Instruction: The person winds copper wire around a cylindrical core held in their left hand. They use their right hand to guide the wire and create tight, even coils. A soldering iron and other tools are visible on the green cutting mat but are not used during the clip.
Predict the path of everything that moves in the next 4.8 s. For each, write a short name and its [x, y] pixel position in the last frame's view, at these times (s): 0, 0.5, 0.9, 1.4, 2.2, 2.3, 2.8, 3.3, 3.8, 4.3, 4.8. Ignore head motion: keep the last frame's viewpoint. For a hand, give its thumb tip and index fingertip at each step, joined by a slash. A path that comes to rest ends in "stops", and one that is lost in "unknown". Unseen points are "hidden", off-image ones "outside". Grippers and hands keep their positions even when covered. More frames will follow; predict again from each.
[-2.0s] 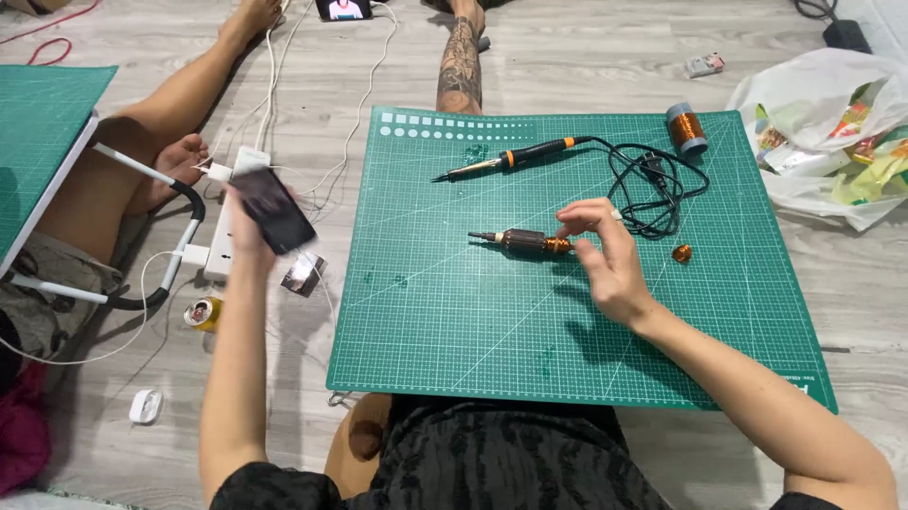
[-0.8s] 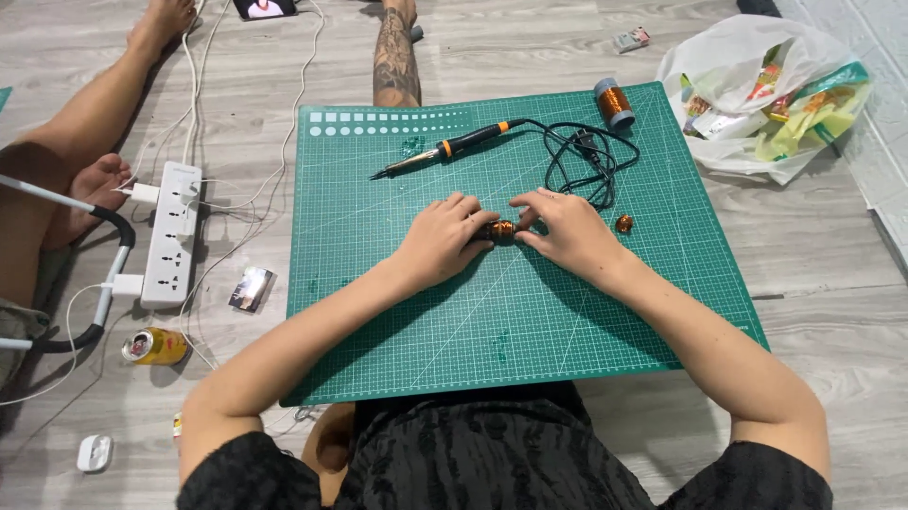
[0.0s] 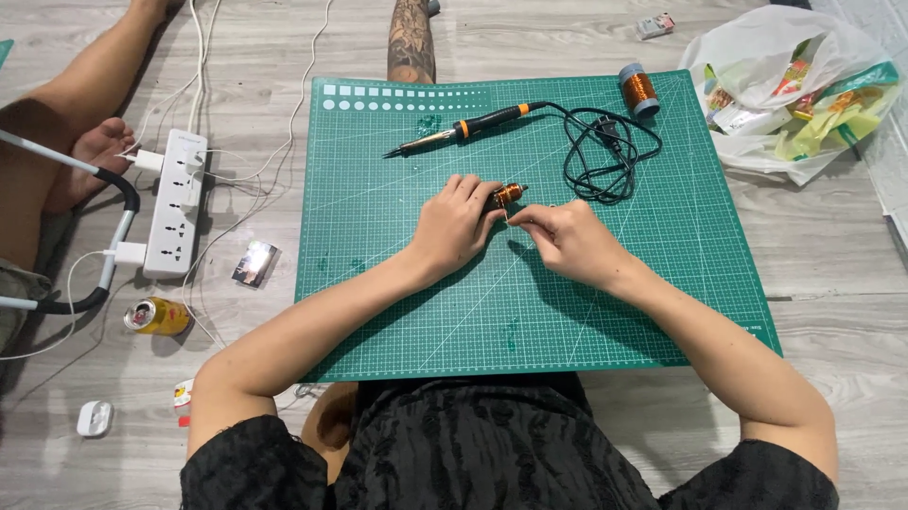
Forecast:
cylindrical motor core with copper windings: [492, 201] [511, 224] [512, 236] [509, 233] [499, 219] [498, 217] [490, 203] [507, 229] [489, 204] [506, 222] [494, 214]
left hand: [503, 209]/[497, 185] [517, 231]/[523, 209] [520, 245]/[524, 217] [516, 245]/[518, 217] [511, 225]/[512, 199] [508, 223]/[509, 199] [506, 207]/[504, 187] [518, 239]/[523, 214] [503, 209]/[504, 188] [518, 226]/[523, 206] [510, 222]/[507, 192]
right hand: [529, 219]/[513, 227] [537, 220]/[526, 216] [530, 201]/[532, 200] [530, 206]/[530, 205] [526, 217]/[525, 216] [525, 217]/[522, 215] [541, 209]/[521, 212] [543, 192]/[544, 192] [528, 218]/[521, 216] [534, 203]/[532, 206] [522, 212]/[525, 211]

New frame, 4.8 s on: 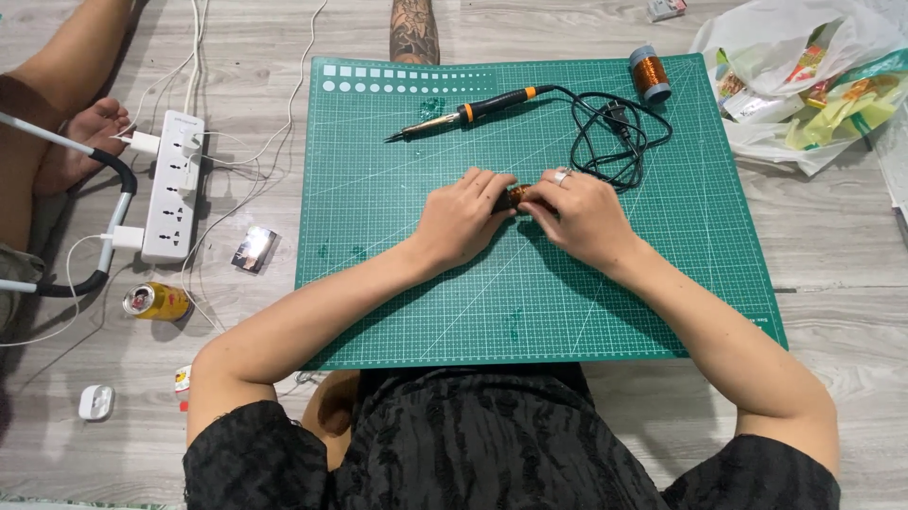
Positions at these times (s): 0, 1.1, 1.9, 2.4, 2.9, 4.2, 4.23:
cylindrical motor core with copper windings: [502, 201] [499, 190] [497, 189] [499, 191] [501, 193] [484, 180] [484, 180]
left hand: [514, 210]/[512, 179] [507, 196]/[507, 174] [507, 195]/[506, 173] [509, 197]/[509, 174] [509, 199]/[513, 174] [500, 181]/[508, 172] [501, 180]/[509, 172]

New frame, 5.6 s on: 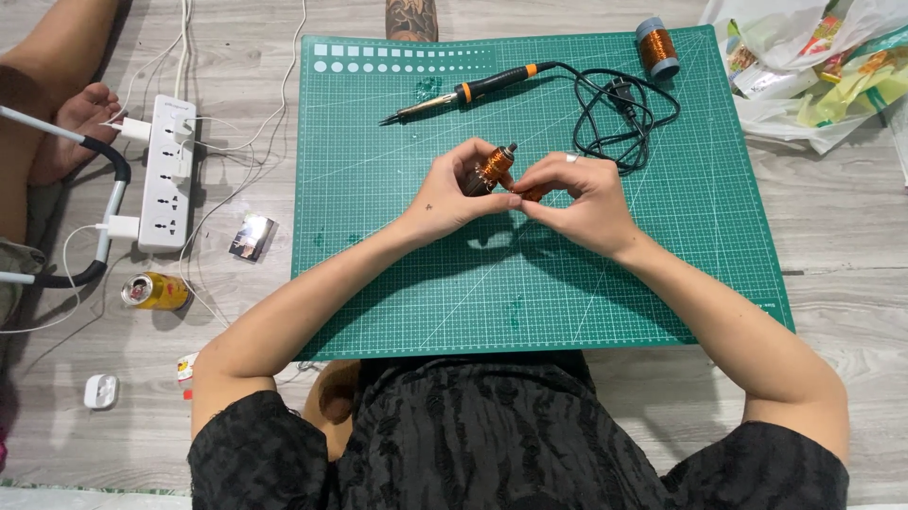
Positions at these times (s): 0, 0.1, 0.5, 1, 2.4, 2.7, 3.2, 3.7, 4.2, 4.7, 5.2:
cylindrical motor core with copper windings: [482, 174] [481, 174] [467, 164] [437, 153] [393, 115] [424, 141] [476, 187] [472, 178] [473, 183] [479, 193] [472, 182]
small bundle of copper wire: [535, 191] [536, 189] [550, 174] [584, 143] [668, 94] [656, 110] [632, 141] stops
left hand: [522, 204]/[512, 165] [513, 198]/[506, 165] [494, 177]/[490, 152] [457, 129]/[451, 128] [410, 94]/[404, 99] [457, 126]/[444, 124] [511, 187]/[499, 167] [507, 173]/[492, 158] [506, 180]/[494, 164] [513, 194]/[501, 172] [506, 178]/[493, 160]
right hand: [521, 200]/[518, 189] [520, 198]/[517, 185] [535, 183]/[531, 170] [564, 140]/[554, 135] [642, 83]/[637, 82] [610, 126]/[613, 78] [521, 187]/[515, 185] [528, 174]/[524, 173] [519, 208]/[514, 186] [529, 188]/[515, 165] [529, 173]/[533, 130]

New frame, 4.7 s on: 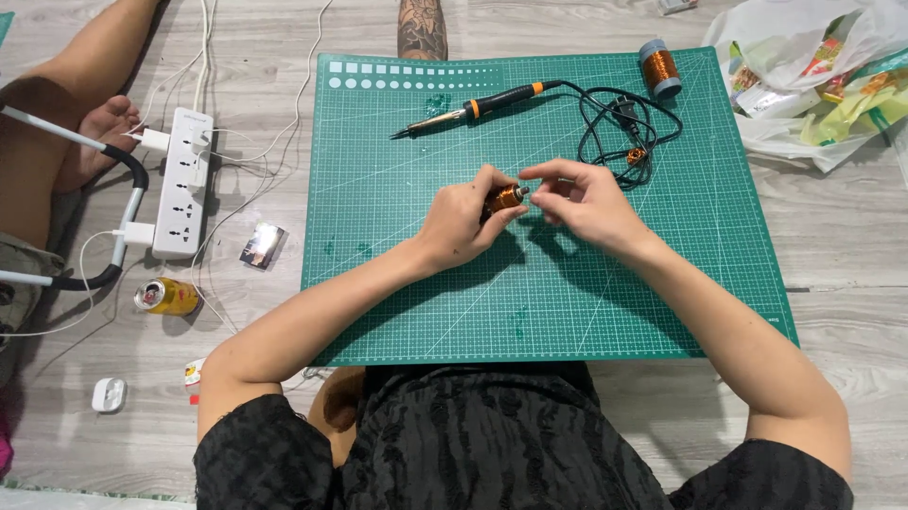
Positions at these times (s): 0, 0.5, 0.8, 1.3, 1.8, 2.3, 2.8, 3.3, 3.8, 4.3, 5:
cylindrical motor core with copper windings: [490, 204] [482, 194] [478, 188] [477, 188] [458, 167] [447, 158] [449, 156] [449, 156] [493, 205] [505, 234] [507, 237]
left hand: [522, 205]/[511, 184] [515, 190]/[503, 172] [509, 183]/[497, 169] [508, 182]/[496, 168] [487, 154]/[475, 143] [478, 143]/[465, 136] [481, 143]/[464, 136] [479, 145]/[466, 142] [520, 208]/[510, 185] [534, 241]/[534, 220] [529, 250]/[526, 221]
right hand: [538, 200]/[524, 178] [538, 185]/[543, 145] [528, 215]/[524, 167] [538, 203]/[525, 196] [547, 196]/[531, 193] [555, 186]/[543, 189] [538, 230]/[507, 236] [548, 213]/[531, 217] [527, 217]/[514, 209] [541, 222]/[527, 216] [537, 203]/[540, 209]

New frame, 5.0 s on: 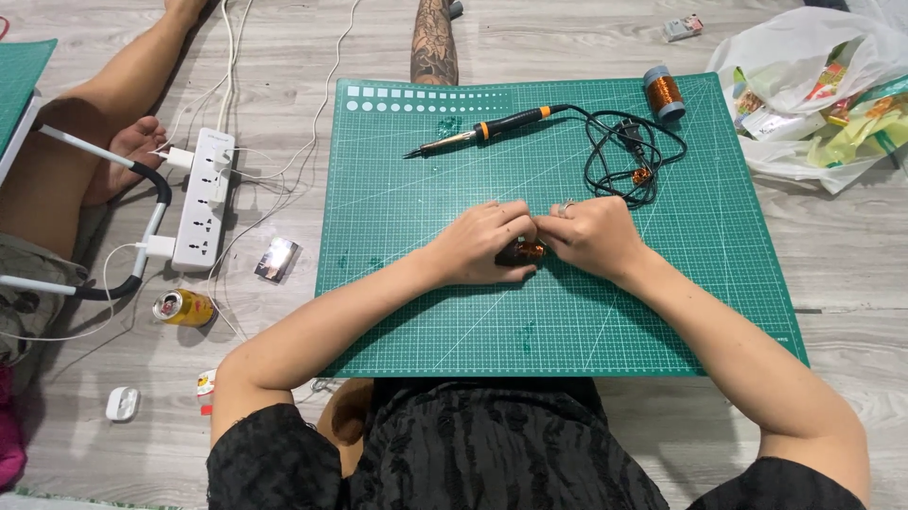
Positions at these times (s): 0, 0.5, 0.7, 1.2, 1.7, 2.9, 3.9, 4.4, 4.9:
cylindrical motor core with copper windings: [512, 252] [505, 238] [505, 236] [503, 228] [508, 219] [517, 233] [506, 207] [512, 224] [516, 235]
left hand: [534, 265]/[530, 237] [525, 249]/[518, 222] [521, 246]/[522, 213] [517, 238]/[510, 215] [517, 224]/[507, 208] [534, 241]/[532, 217] [522, 215]/[517, 190] [530, 234]/[527, 208] [529, 243]/[529, 219]

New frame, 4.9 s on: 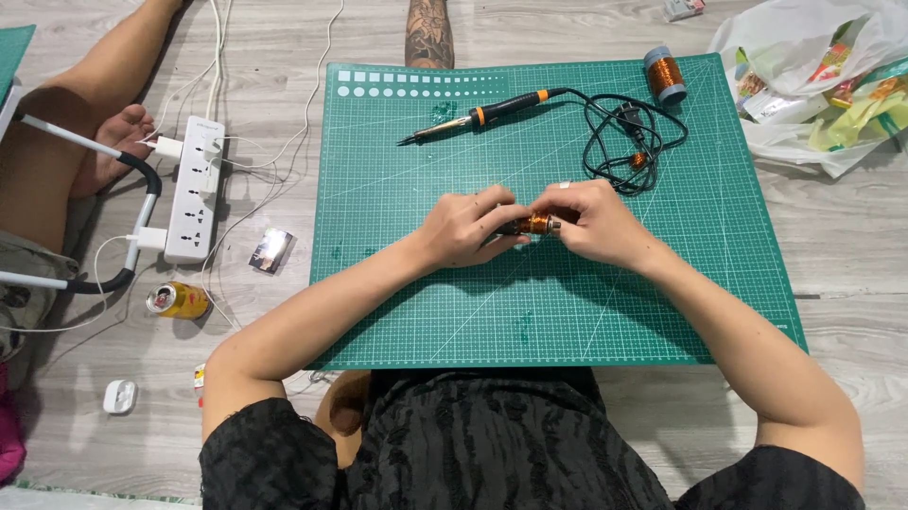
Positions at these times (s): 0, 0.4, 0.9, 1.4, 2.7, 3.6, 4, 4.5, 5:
cylindrical motor core with copper windings: [514, 225] [520, 237] [508, 205] [498, 190] [496, 195] [506, 217] [498, 198] [502, 216] [512, 234]
left hand: [527, 234]/[527, 209] [532, 242]/[532, 218] [523, 209]/[517, 180] [516, 198]/[519, 172] [516, 206]/[511, 177] [522, 229]/[522, 187] [519, 210]/[509, 171] [521, 227]/[515, 191] [527, 244]/[534, 209]
right hand: [545, 219]/[530, 220] [542, 204]/[537, 205] [536, 212]/[534, 211] [540, 207]/[524, 210] [531, 211]/[530, 216] [528, 215]/[537, 214] [533, 209]/[529, 212] [541, 214]/[525, 216] [533, 200]/[541, 203]

